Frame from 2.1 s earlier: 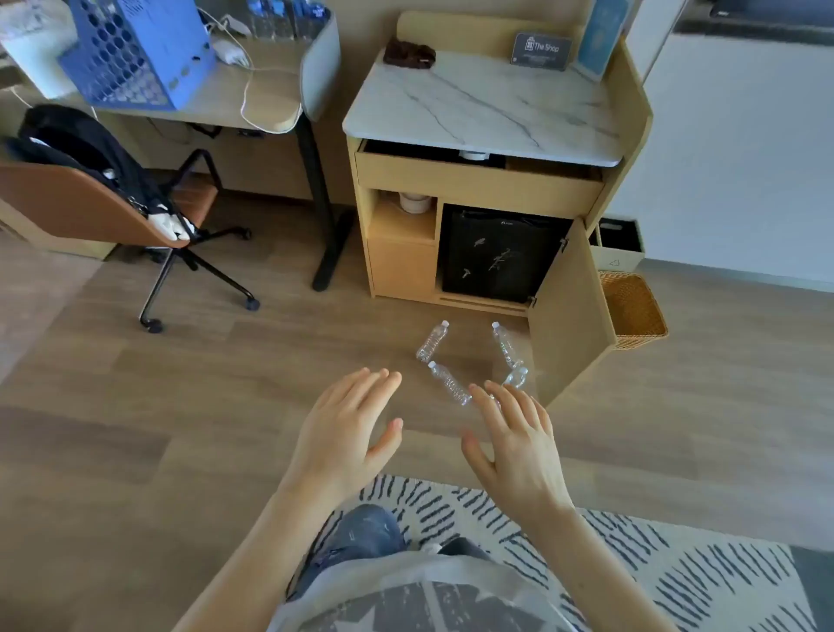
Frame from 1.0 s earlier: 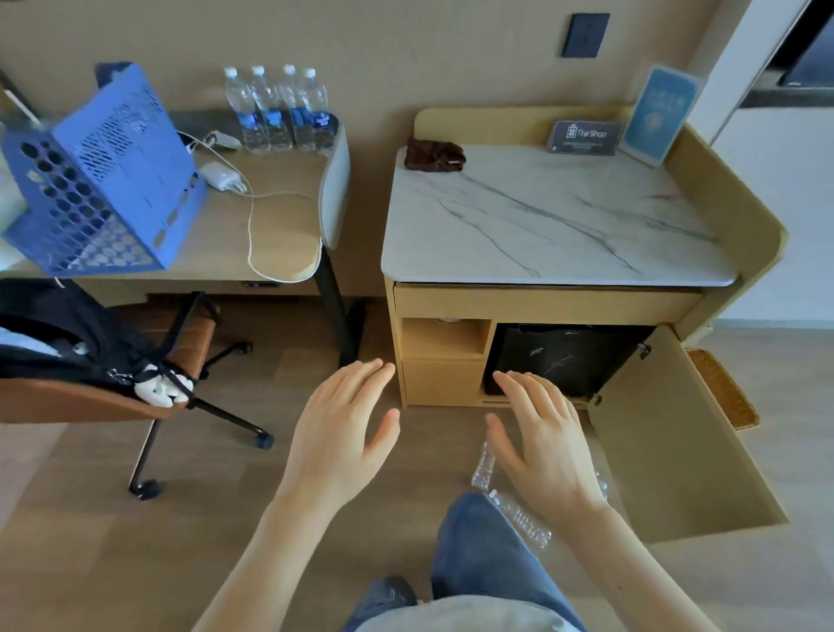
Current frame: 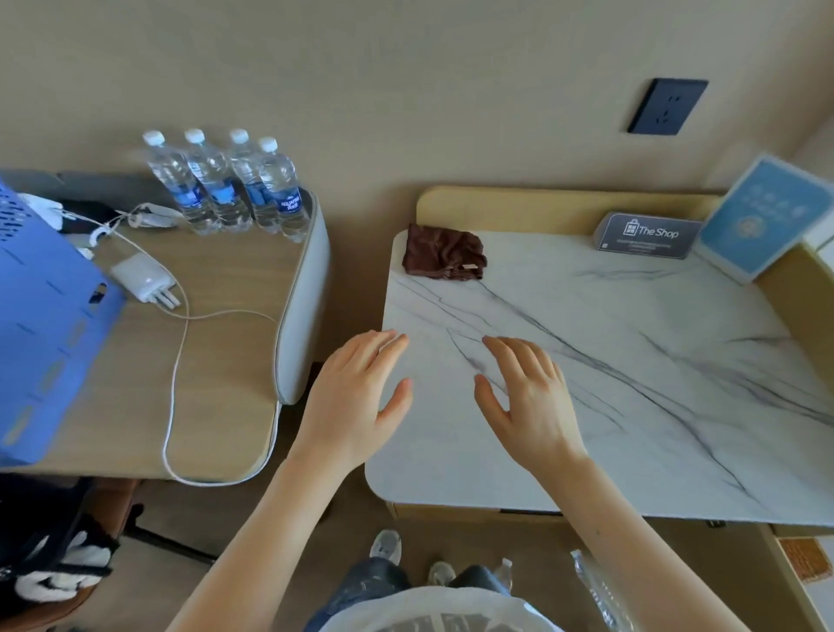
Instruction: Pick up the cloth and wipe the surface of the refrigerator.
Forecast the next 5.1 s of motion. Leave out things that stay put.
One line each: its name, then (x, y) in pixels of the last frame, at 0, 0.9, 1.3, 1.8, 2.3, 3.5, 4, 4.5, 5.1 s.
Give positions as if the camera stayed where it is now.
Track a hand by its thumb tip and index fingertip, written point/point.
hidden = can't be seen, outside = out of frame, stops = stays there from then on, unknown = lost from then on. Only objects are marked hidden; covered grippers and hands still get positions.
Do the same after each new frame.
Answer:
dark brown cloth: (443, 253) (443, 253) (443, 253) (437, 264) (450, 271) (429, 455) outside outside hidden
left hand: (404, 378)/(401, 343) (398, 267)/(398, 251) (409, 259)/(408, 247) (412, 267)/(410, 257) (410, 274)/(407, 263) (343, 478)/(352, 437) outside outside unknown
right hand: (484, 375)/(489, 349) (458, 259)/(465, 236) (443, 254)/(449, 229) (441, 265)/(451, 241) (451, 279)/(461, 254) (420, 465)/(447, 424) outside outside unknown

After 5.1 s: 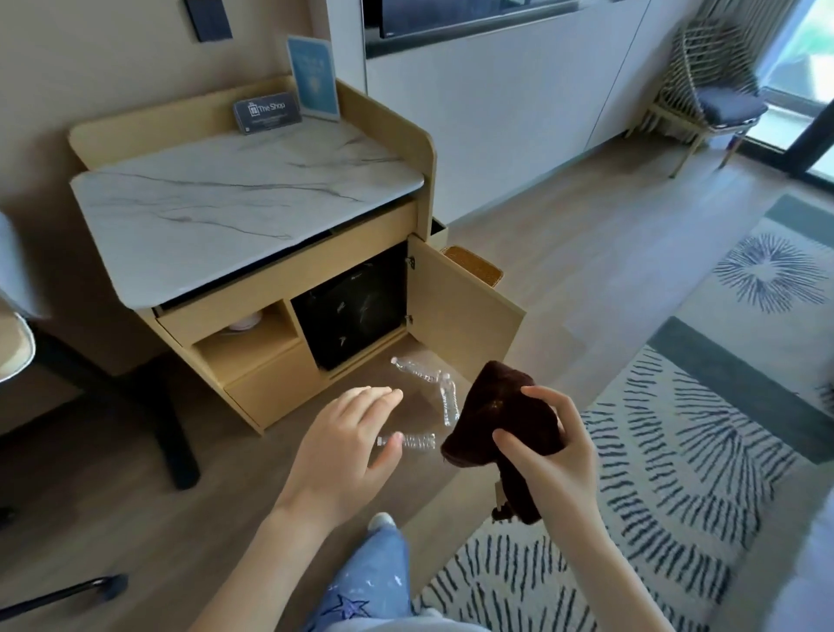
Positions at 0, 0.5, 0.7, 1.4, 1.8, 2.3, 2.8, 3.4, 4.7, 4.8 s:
dark brown cloth: (504, 426) (471, 291) (450, 251) (425, 227) (406, 242) (386, 326) (377, 343) (359, 298) (346, 307) (338, 318)
left hand: (395, 433)/(398, 398) (379, 300)/(376, 285) (364, 273)/(359, 262) (385, 269)/(367, 254) (369, 267)/(357, 256) (364, 344)/(357, 336) (356, 356)/(351, 347) (328, 319)/(325, 304) (315, 324)/(317, 307) (315, 323)/(317, 307)
right hand: (499, 440)/(523, 394) (468, 301)/(480, 263) (446, 262)/(456, 225) (426, 237)/(421, 209) (406, 249)/(406, 225) (384, 331)/(384, 315) (375, 345)/(374, 333) (353, 297)/(360, 280) (337, 305)/(346, 292) (332, 319)/(333, 307)

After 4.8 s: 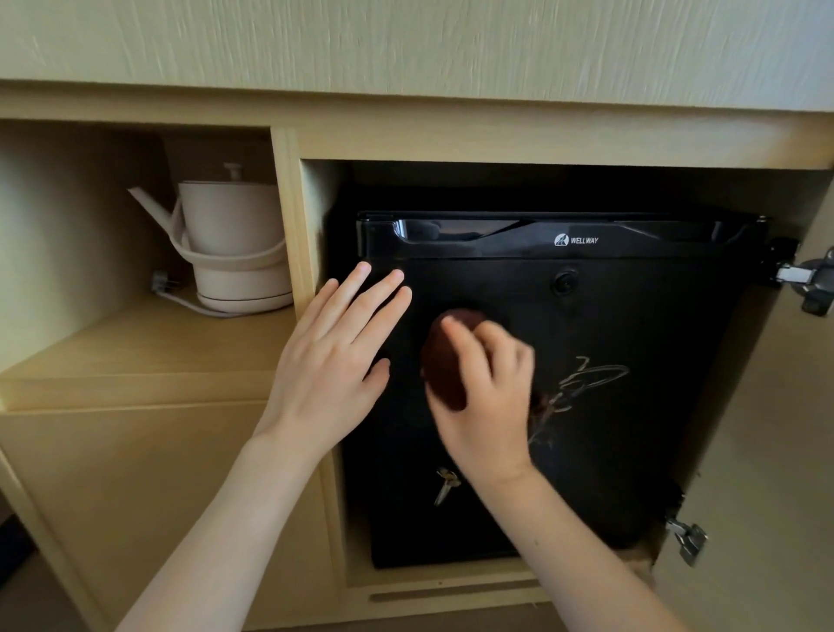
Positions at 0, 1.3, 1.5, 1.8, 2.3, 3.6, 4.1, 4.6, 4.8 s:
dark brown cloth: (453, 367) (505, 299) (467, 315) (499, 314) (466, 341) (542, 347) (489, 369) (473, 372) (474, 445)
left hand: (377, 355)/(401, 286) (381, 350)/(383, 259) (392, 359)/(376, 267) (411, 363)/(356, 285) (399, 365)/(358, 300) (423, 375)/(356, 319) (406, 379)/(360, 317) stops
right hand: (435, 373)/(454, 322) (475, 291)/(525, 247) (440, 319)/(461, 265) (466, 313)/(507, 265) (442, 348)/(462, 295) (510, 340)/(549, 298) (458, 359)/(499, 319) (447, 360)/(496, 332) (449, 420)/(493, 397)

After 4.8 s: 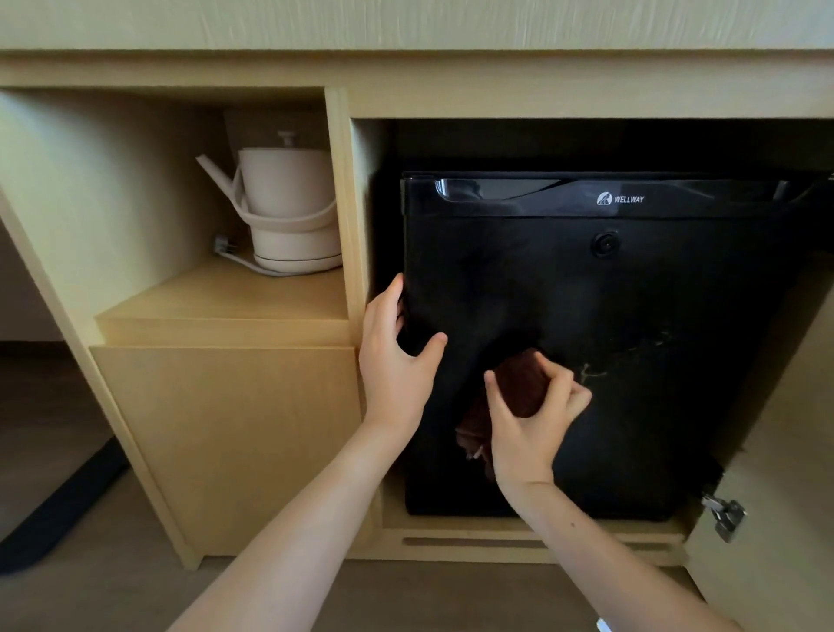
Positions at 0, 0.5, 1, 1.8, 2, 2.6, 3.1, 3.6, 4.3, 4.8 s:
dark brown cloth: (508, 400) (499, 409) (488, 415) (484, 466) (490, 425) (466, 465) (465, 471) (463, 462) (475, 446) (482, 371)
left hand: (443, 335)/(403, 275) (440, 351)/(405, 302) (436, 390)/(404, 348) (425, 427)/(403, 384) (425, 427)/(400, 384) (424, 426)/(401, 383) (426, 428)/(402, 383) (424, 427)/(399, 384) (427, 427)/(403, 383) (411, 415)/(400, 360)
right hand: (485, 376)/(530, 355) (473, 389)/(517, 364) (468, 389)/(511, 373) (466, 453)/(501, 433) (470, 402)/(511, 391) (451, 459)/(482, 437) (451, 461)/(482, 448) (445, 444)/(479, 429) (450, 436)/(489, 415) (455, 361)/(490, 332)

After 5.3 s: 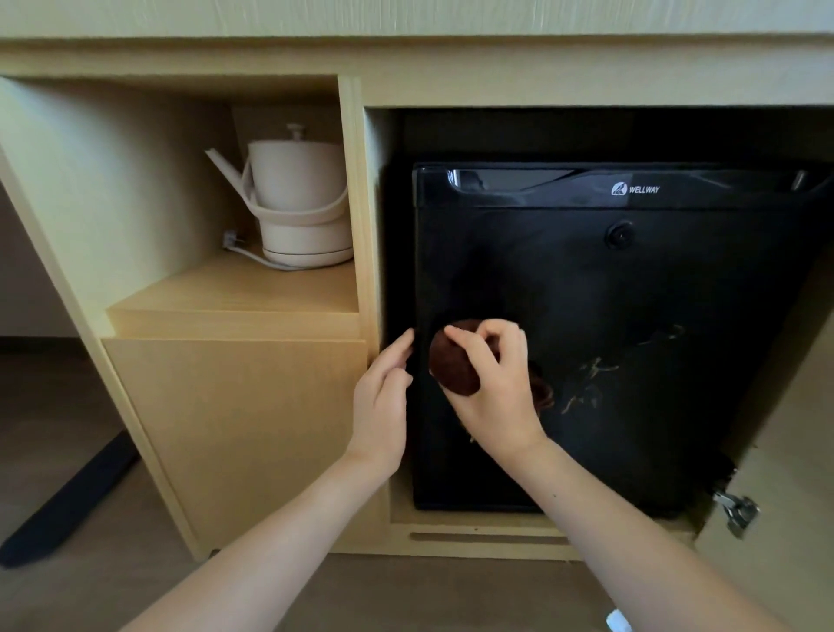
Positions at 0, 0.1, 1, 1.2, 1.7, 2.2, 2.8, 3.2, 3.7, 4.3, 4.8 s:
dark brown cloth: (464, 366) (462, 360) (442, 321) (434, 402) (440, 399) (444, 388) (458, 367) (459, 292) (453, 381) (455, 424) (477, 411)
left hand: (402, 369)/(412, 326) (401, 366)/(411, 325) (389, 283)/(411, 258) (386, 287)/(408, 261) (441, 317)/(415, 262) (429, 293)/(410, 241) (421, 287)/(408, 230) (410, 313)/(407, 246) (420, 322)/(410, 249) (432, 323)/(410, 253) (441, 324)/(410, 252)
right hand: (442, 366)/(455, 325) (436, 359)/(459, 321) (418, 307)/(461, 280) (409, 392)/(443, 365) (410, 388)/(448, 363) (416, 375)/(455, 353) (430, 368)/(456, 329) (435, 282)/(469, 248) (432, 382)/(446, 347) (447, 436)/(441, 397) (459, 418)/(465, 379)

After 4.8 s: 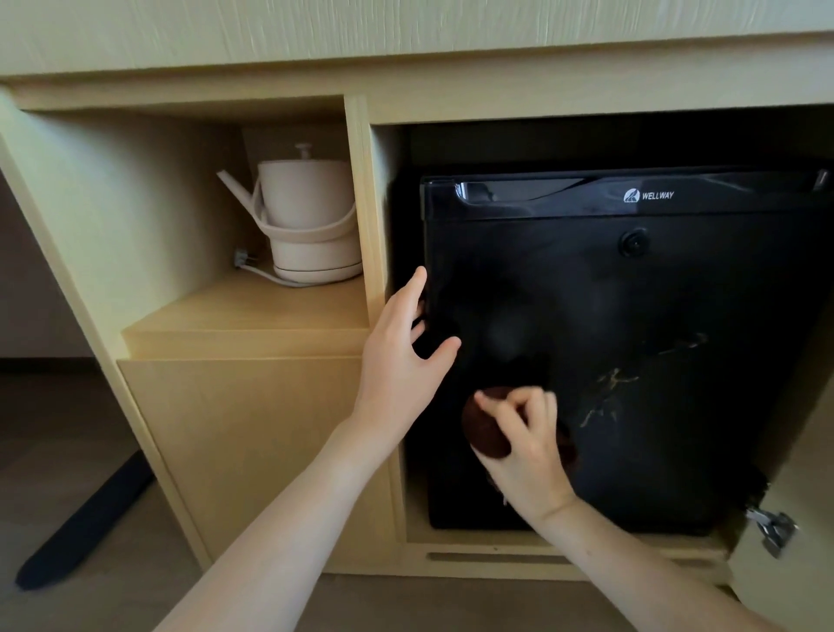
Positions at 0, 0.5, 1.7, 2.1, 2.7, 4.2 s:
dark brown cloth: (493, 427) (555, 375) (625, 303) (624, 347) (654, 373) (763, 307)
left hand: (453, 339)/(420, 267) (475, 342)/(424, 270) (536, 343)/(533, 272) (534, 342)/(530, 270) (559, 339)/(579, 262) (623, 328)/(639, 244)
right hand: (474, 434)/(479, 394) (530, 368)/(563, 335) (599, 288)/(643, 270) (598, 329)/(635, 306) (625, 351)/(660, 331) (745, 276)/(783, 277)

